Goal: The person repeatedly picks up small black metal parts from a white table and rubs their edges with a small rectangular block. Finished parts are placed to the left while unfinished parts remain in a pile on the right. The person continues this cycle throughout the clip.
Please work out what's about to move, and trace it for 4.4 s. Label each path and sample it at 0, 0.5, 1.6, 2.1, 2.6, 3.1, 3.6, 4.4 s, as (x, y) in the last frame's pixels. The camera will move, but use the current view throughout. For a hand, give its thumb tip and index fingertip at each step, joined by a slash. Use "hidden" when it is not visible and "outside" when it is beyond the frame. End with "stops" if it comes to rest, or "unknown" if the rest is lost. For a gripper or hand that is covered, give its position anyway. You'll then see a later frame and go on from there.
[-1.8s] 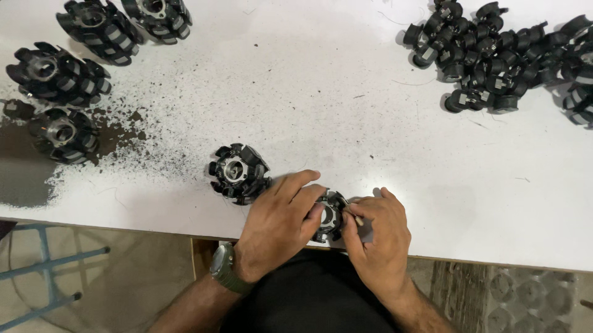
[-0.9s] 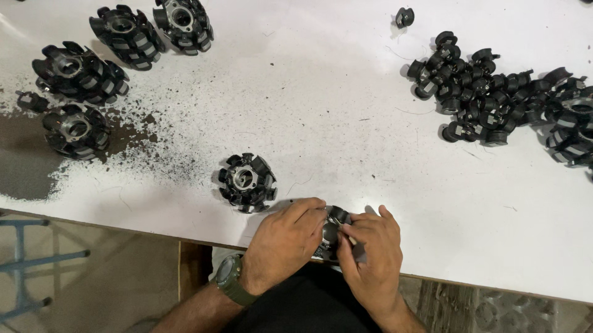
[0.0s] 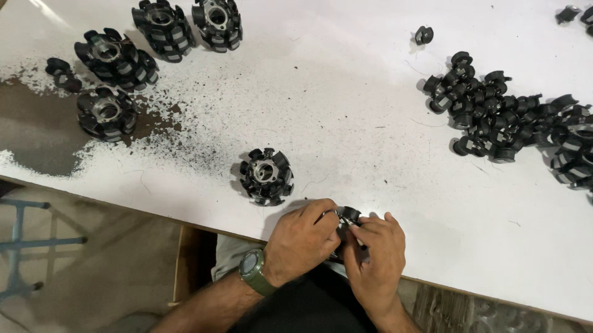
small blade tool with cream handle: (353, 230) (428, 208) (359, 244) (361, 243) (359, 245) (366, 241) (365, 244) (353, 243)
black stator with silver hub: (343, 231) (409, 212) (492, 187) stops
black stator with silver hub: (265, 172) (268, 168) (338, 229) (340, 231) (340, 229) (342, 232) stops
left hand: (332, 231)/(331, 223) (288, 192)/(268, 132) (338, 230)/(336, 221) (343, 231)/(340, 226) (340, 230)/(336, 226) (339, 227)/(339, 210) (335, 227)/(338, 213) (328, 226)/(329, 215)
right hand: (347, 236)/(354, 228) (420, 203)/(430, 200) (351, 243)/(359, 233) (355, 239)/(360, 232) (353, 244)/(357, 234) (360, 236)/(368, 230) (356, 240)/(363, 234) (346, 241)/(353, 234)

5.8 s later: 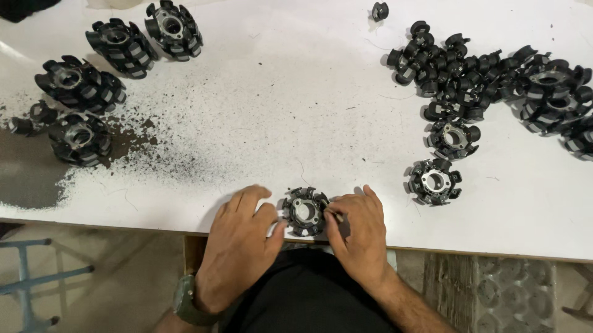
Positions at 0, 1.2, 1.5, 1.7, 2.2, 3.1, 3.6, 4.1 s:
small blade tool with cream handle: (336, 216) (332, 221) (331, 222) (330, 221) (337, 215) (331, 223) (328, 223) (370, 213)
black stator with silver hub: (305, 211) (309, 211) (309, 210) (309, 211) (310, 212) (313, 216) (313, 217) (354, 208)
left hand: (288, 230)/(280, 218) (311, 211)/(306, 212) (309, 213)/(305, 213) (309, 211)/(304, 212) (305, 204)/(301, 197) (303, 209)/(304, 199) (299, 215)/(296, 212) (275, 179)/(260, 155)
right hand: (328, 215)/(333, 207) (325, 223)/(329, 213) (324, 223)/(326, 213) (326, 222)/(326, 213) (329, 215)/(332, 208) (323, 223)/(326, 213) (321, 225)/(323, 215) (360, 209)/(365, 201)

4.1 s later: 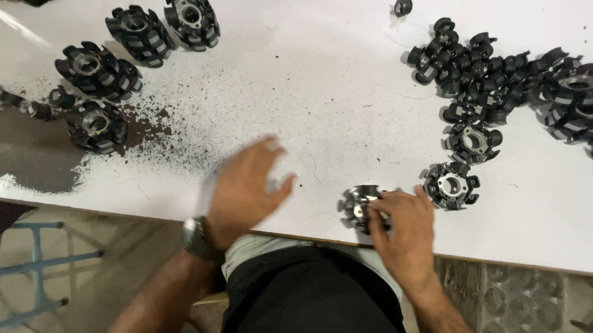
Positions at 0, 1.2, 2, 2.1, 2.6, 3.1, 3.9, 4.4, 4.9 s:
small blade tool with cream handle: (382, 215) (352, 231) (365, 221) (358, 222) (350, 223) (356, 220) (362, 215) (357, 212) (355, 212)
black stator with silver hub: (366, 208) (480, 188) stops
black stator with silver hub: (191, 16) (226, 167) (335, 210) (335, 212) (331, 210) stops
left hand: (287, 175)/(273, 150) (253, 176)/(206, 113) (334, 215)/(329, 202) (331, 212)/(327, 203) (330, 218)/(329, 207) (330, 210)/(327, 208) (328, 209)/(320, 195) (324, 206)/(325, 194) (324, 208)/(324, 200)
right hand: (371, 210)/(378, 202) (347, 233)/(350, 222) (361, 226)/(368, 215) (353, 225)/(360, 214) (343, 222)/(346, 210) (347, 220)/(351, 211) (355, 213)/(360, 205) (348, 211)/(354, 204) (346, 212)/(350, 203)

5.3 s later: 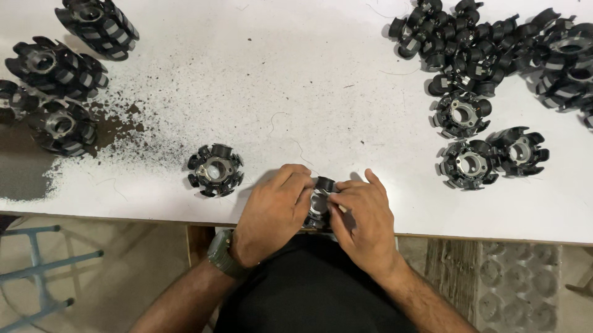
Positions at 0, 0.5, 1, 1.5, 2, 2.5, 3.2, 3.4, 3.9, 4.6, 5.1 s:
small blade tool with cream handle: (338, 205) (333, 204) (352, 195) (372, 185) (340, 212) (340, 212) (344, 212) (341, 213) (334, 208) (345, 200) (340, 197)
black stator with silver hub: (318, 202) (316, 202) (339, 176) (401, 124) stops
black stator with silver hub: (215, 169) (215, 169) (215, 169) (308, 202) (312, 200) stops
left hand: (309, 193)/(309, 185) (304, 199)/(303, 190) (284, 193)/(264, 169) (321, 233)/(321, 157) (315, 206)/(312, 196) (316, 207)/(315, 200) (318, 203)/(313, 201) (317, 204)/(313, 201) (318, 202)/(314, 198) (307, 195)/(303, 184) (309, 208)/(311, 194)
right hand: (331, 208)/(332, 196) (328, 208)/(329, 199) (354, 174)/(356, 166) (370, 190)/(378, 182) (333, 212)/(336, 203) (333, 212)/(334, 201) (336, 212)/(340, 202) (333, 214)/(336, 203) (333, 211)/(332, 203) (336, 198)/(341, 190) (334, 198)/(337, 189)

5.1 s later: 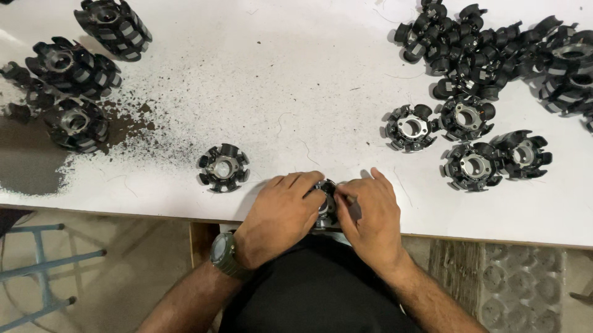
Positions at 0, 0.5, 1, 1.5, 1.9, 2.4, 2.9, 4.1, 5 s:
small blade tool with cream handle: (345, 197) (338, 207) (335, 201) (385, 168) (358, 192) (321, 209) (318, 208) (322, 209) (315, 205)
black stator with silver hub: (321, 203) (323, 205) (326, 207) (370, 149) stops
black stator with silver hub: (222, 167) (222, 167) (222, 167) (222, 167) (293, 195) (297, 196) (298, 200) (296, 199) (302, 203)
left hand: (314, 208)/(317, 195) (310, 201)/(309, 190) (312, 208)/(310, 197) (262, 179)/(214, 145) (312, 223)/(300, 183) (295, 200)/(290, 193) (300, 202)/(298, 194) (297, 198)/(289, 186) (291, 195)/(289, 188)
right hand: (339, 198)/(342, 190) (333, 210)/(335, 202) (332, 212)/(334, 206) (377, 173)/(385, 166) (357, 196)/(364, 188) (318, 208)/(320, 199) (318, 208)/(317, 197) (320, 206)/(323, 198) (315, 208)/(315, 200)

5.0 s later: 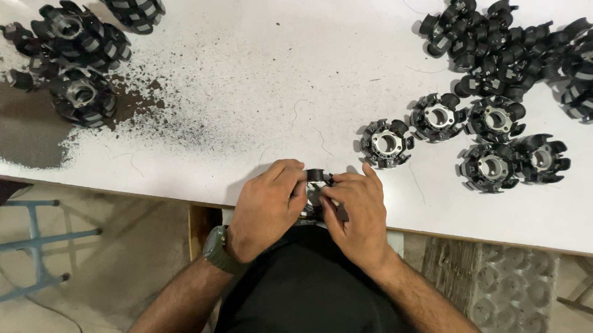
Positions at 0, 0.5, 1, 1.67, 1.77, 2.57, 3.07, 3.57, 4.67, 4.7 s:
small blade tool with cream handle: (329, 197) (324, 200) (346, 200) (383, 193) (383, 193) (383, 193) (383, 193) (389, 185) (407, 191) (406, 193)
black stator with silver hub: (491, 166) (491, 166) (491, 166) (515, 175) (571, 169) (522, 125) hidden hidden hidden hidden
black stator with silver hub: (385, 143) (385, 143) (385, 143) (386, 148) (380, 145) (429, 167) hidden hidden hidden hidden
black stator with silver hub: (313, 194) (313, 196) (314, 194) (385, 139) (380, 137) (430, 159) (584, 119) hidden hidden hidden
black stator with silver hub: (134, 6) (134, 6) (134, 6) (134, 6) (134, 6) (134, 6) (134, 6) hidden (339, 175) (340, 176)
short stack of black stators: (141, 17) (141, 17) (141, 17) (141, 17) (141, 17) (141, 17) (141, 17) hidden (253, 126) (253, 126)
left hand: (302, 186)/(300, 178) (298, 194)/(295, 189) (301, 191)/(286, 167) (399, 170)/(401, 115) (393, 166)/(397, 113) (426, 194)/(458, 139) (483, 121)/(498, 63) unknown
right hand: (325, 200)/(327, 192) (322, 203)/(323, 195) (345, 200)/(348, 193) (475, 185)/(504, 183) (502, 177)/(538, 178) (476, 147)/(514, 134) (553, 196)/(579, 191) (385, 189)/(390, 178) (400, 198)/(409, 191) (400, 199)/(408, 191)

